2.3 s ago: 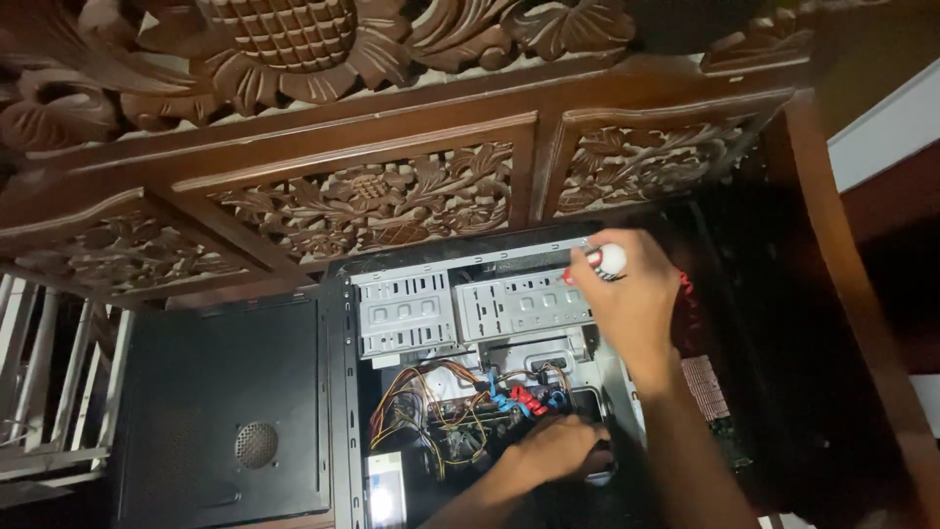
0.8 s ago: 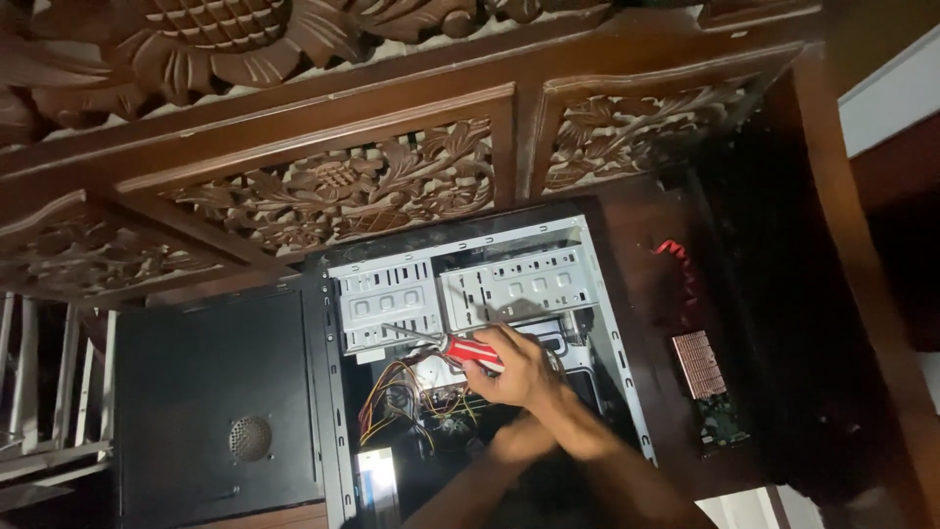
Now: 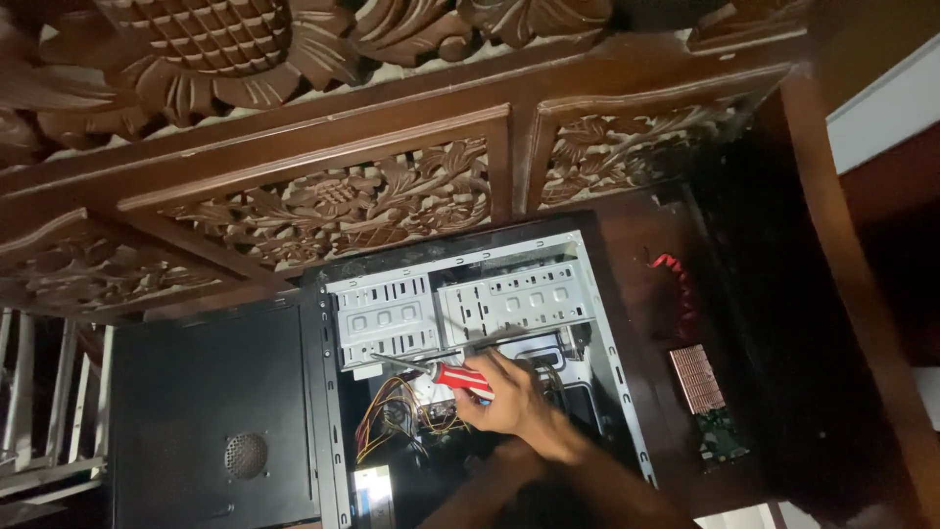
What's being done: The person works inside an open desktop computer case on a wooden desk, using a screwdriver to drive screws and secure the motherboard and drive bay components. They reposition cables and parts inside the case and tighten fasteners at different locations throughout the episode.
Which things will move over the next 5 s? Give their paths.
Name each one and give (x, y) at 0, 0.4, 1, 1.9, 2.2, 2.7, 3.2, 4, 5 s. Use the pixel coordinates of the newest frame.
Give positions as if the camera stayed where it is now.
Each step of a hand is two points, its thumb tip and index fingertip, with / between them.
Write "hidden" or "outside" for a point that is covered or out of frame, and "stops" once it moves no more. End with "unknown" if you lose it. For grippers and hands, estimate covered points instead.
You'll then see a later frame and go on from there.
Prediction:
screwdriver with stars-and-stripes handle: (449, 375) (449, 376) (455, 363) (529, 250) (484, 250) (467, 256) (471, 254) (472, 257) (452, 266)
left hand: (533, 478)/(537, 462) (535, 476)/(540, 457) (599, 447)/(602, 425) (529, 380)/(526, 392) (478, 364)/(464, 376) (475, 366)/(460, 374) (476, 362)/(463, 372) (474, 365)/(462, 327) (452, 289)/(456, 262)
right hand: (456, 396)/(465, 367) (456, 397)/(463, 368) (454, 377)/(466, 362) (524, 255)/(553, 229) (467, 259)/(496, 225) (449, 265)/(476, 226) (453, 265)/(482, 225) (455, 267)/(483, 228) (454, 285)/(426, 261)

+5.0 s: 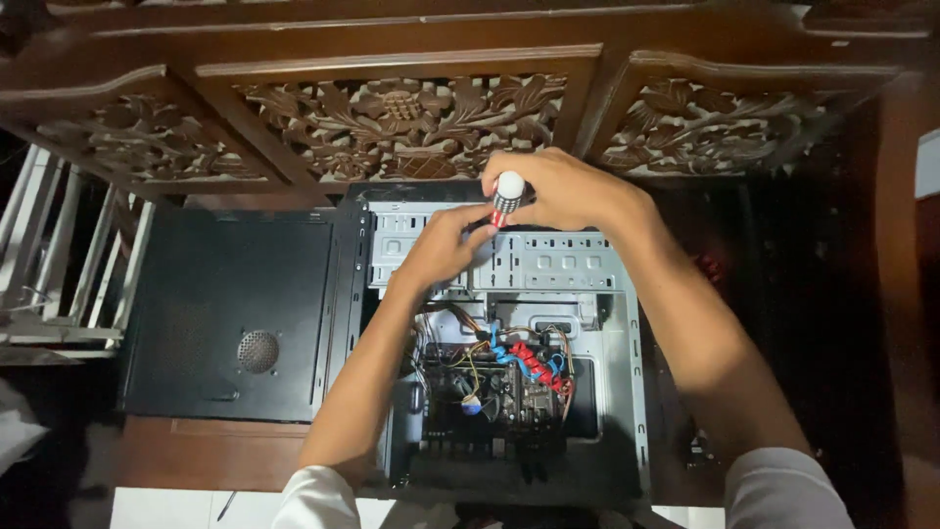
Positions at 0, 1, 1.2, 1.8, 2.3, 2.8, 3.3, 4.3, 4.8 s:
screwdriver with stars-and-stripes handle: (504, 203) (486, 206) (481, 213) (488, 218) (487, 199) (493, 206) (534, 207) (588, 232) (597, 246)
left hand: (496, 228)/(505, 203) (495, 234)/(486, 234) (501, 237)/(490, 233) (499, 239)/(488, 246) (503, 233)/(501, 232) (495, 241)/(496, 241) (483, 242)/(486, 240) (488, 241)/(491, 232) (478, 243)/(482, 232)
right hand: (506, 219)/(483, 189) (474, 226)/(468, 185) (477, 203)/(487, 192) (494, 221)/(477, 194) (468, 214)/(478, 176) (489, 217)/(488, 197) (541, 212)/(537, 191) (610, 228)/(606, 208) (618, 246)/(619, 227)

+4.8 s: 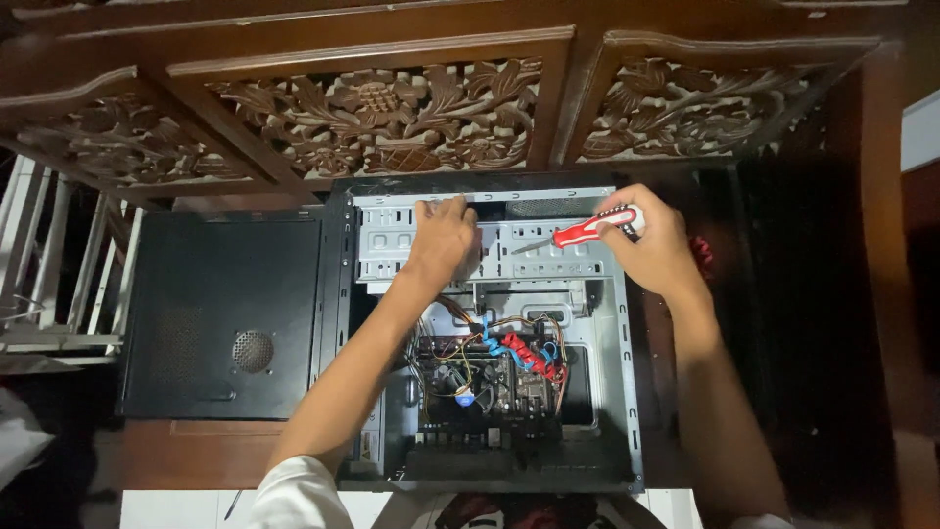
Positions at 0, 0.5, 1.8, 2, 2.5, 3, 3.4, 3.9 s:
screwdriver with stars-and-stripes handle: (582, 232) (536, 247) (473, 252) (479, 257) (476, 256) (478, 244) (486, 244) (486, 232)
left hand: (466, 235)/(469, 223) (472, 285)/(468, 269) (476, 268)/(471, 274) (486, 266)/(475, 271) (475, 277)/(466, 278) (476, 271)/(475, 263) (478, 271)/(474, 272) (482, 266)/(478, 267)
right hand: (602, 231)/(602, 212) (553, 246)/(550, 225) (467, 261)/(453, 248) (456, 240)/(470, 236) (452, 267)/(442, 238) (446, 241)/(467, 198) (459, 249)/(478, 211) (476, 256)/(488, 240)

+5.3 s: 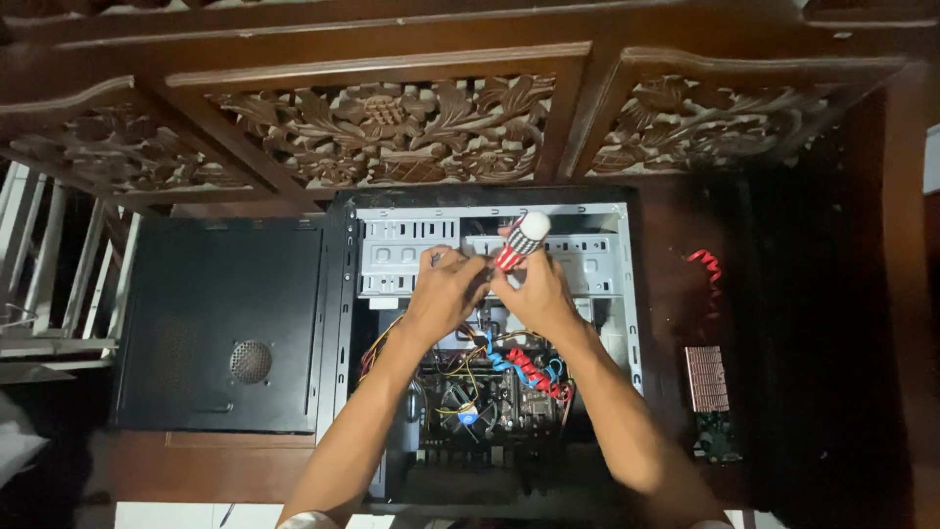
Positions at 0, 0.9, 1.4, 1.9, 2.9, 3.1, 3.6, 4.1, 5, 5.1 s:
screwdriver with stars-and-stripes handle: (517, 245) (570, 224) (550, 214) (438, 244) (401, 247) stops
bundle of multicolored power wires: (459, 329) (459, 329) (459, 329) (459, 329) (459, 329) (463, 338) (467, 346) (476, 342) (472, 350) (471, 349)
left hand: (488, 285)/(481, 275) (464, 267)/(462, 237) (457, 258)/(456, 262) (337, 245)/(366, 243) (388, 241)/(407, 247) (477, 293)/(467, 294) (493, 324)/(493, 320) (499, 320)/(482, 324) stops
right hand: (494, 272)/(505, 247) (534, 243)/(551, 211) (519, 243)/(541, 220) (442, 281)/(442, 244) (499, 307)/(507, 303) (479, 345)/(497, 342) (486, 343)/(501, 354) (487, 354)/(498, 352) (478, 340)/(493, 332) (481, 345)/(493, 334)

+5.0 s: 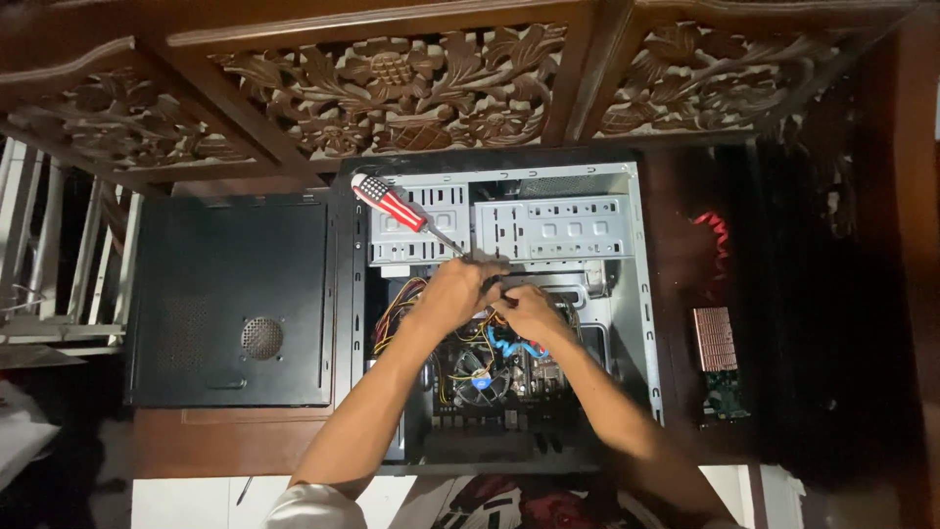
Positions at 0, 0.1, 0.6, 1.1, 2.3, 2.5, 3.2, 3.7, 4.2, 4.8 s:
bundle of multicolored power wires: (486, 312) (485, 311) (488, 314) (424, 455) stops
coiled red and blue SATA cables: (517, 347) (517, 347) (517, 347) (515, 340) (558, 463) stops
left hand: (509, 292)/(495, 291) (511, 290)/(494, 292) (506, 289)/(503, 278) (509, 295)/(494, 291) (512, 304)/(504, 291) (508, 302)/(506, 273) (503, 311)/(498, 290) (516, 318)/(506, 301) (517, 319)/(509, 305) (522, 309)/(507, 294)
right hand: (490, 305)/(504, 299) (493, 311)/(503, 301) (501, 309)/(517, 317) (504, 311)/(511, 289) (537, 296)/(536, 285) (539, 291)/(538, 280) (540, 286)/(539, 283) (536, 286)/(538, 276) stops

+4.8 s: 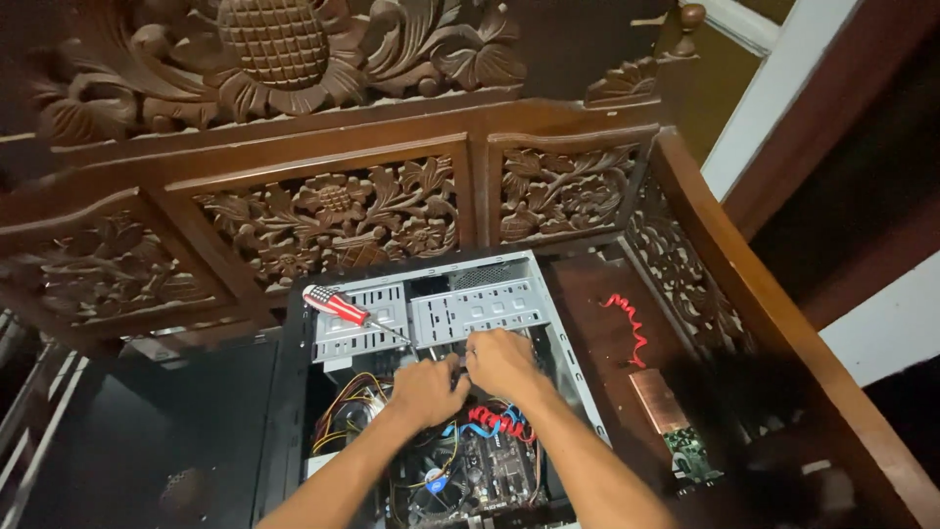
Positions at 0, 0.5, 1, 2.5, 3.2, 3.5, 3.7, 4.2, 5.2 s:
black hard drive: (460, 367) (466, 370) (470, 381) (484, 368) (503, 362) (499, 355) (503, 349) stops
left hand: (465, 381)/(452, 377) (465, 388)/(457, 380) (473, 402)/(462, 378) (496, 427)/(490, 405) (508, 421)/(505, 401) (519, 410)/(507, 388) (532, 399)/(511, 372) (513, 383)/(518, 349) (507, 375)/(513, 352)
right hand: (472, 355)/(471, 357) (474, 348)/(473, 349) (472, 355)/(472, 352) (507, 301)/(516, 329) (510, 301)/(518, 328) (511, 298)/(519, 326) (511, 298)/(520, 328) (513, 300)/(520, 325) (534, 276)/(525, 295)

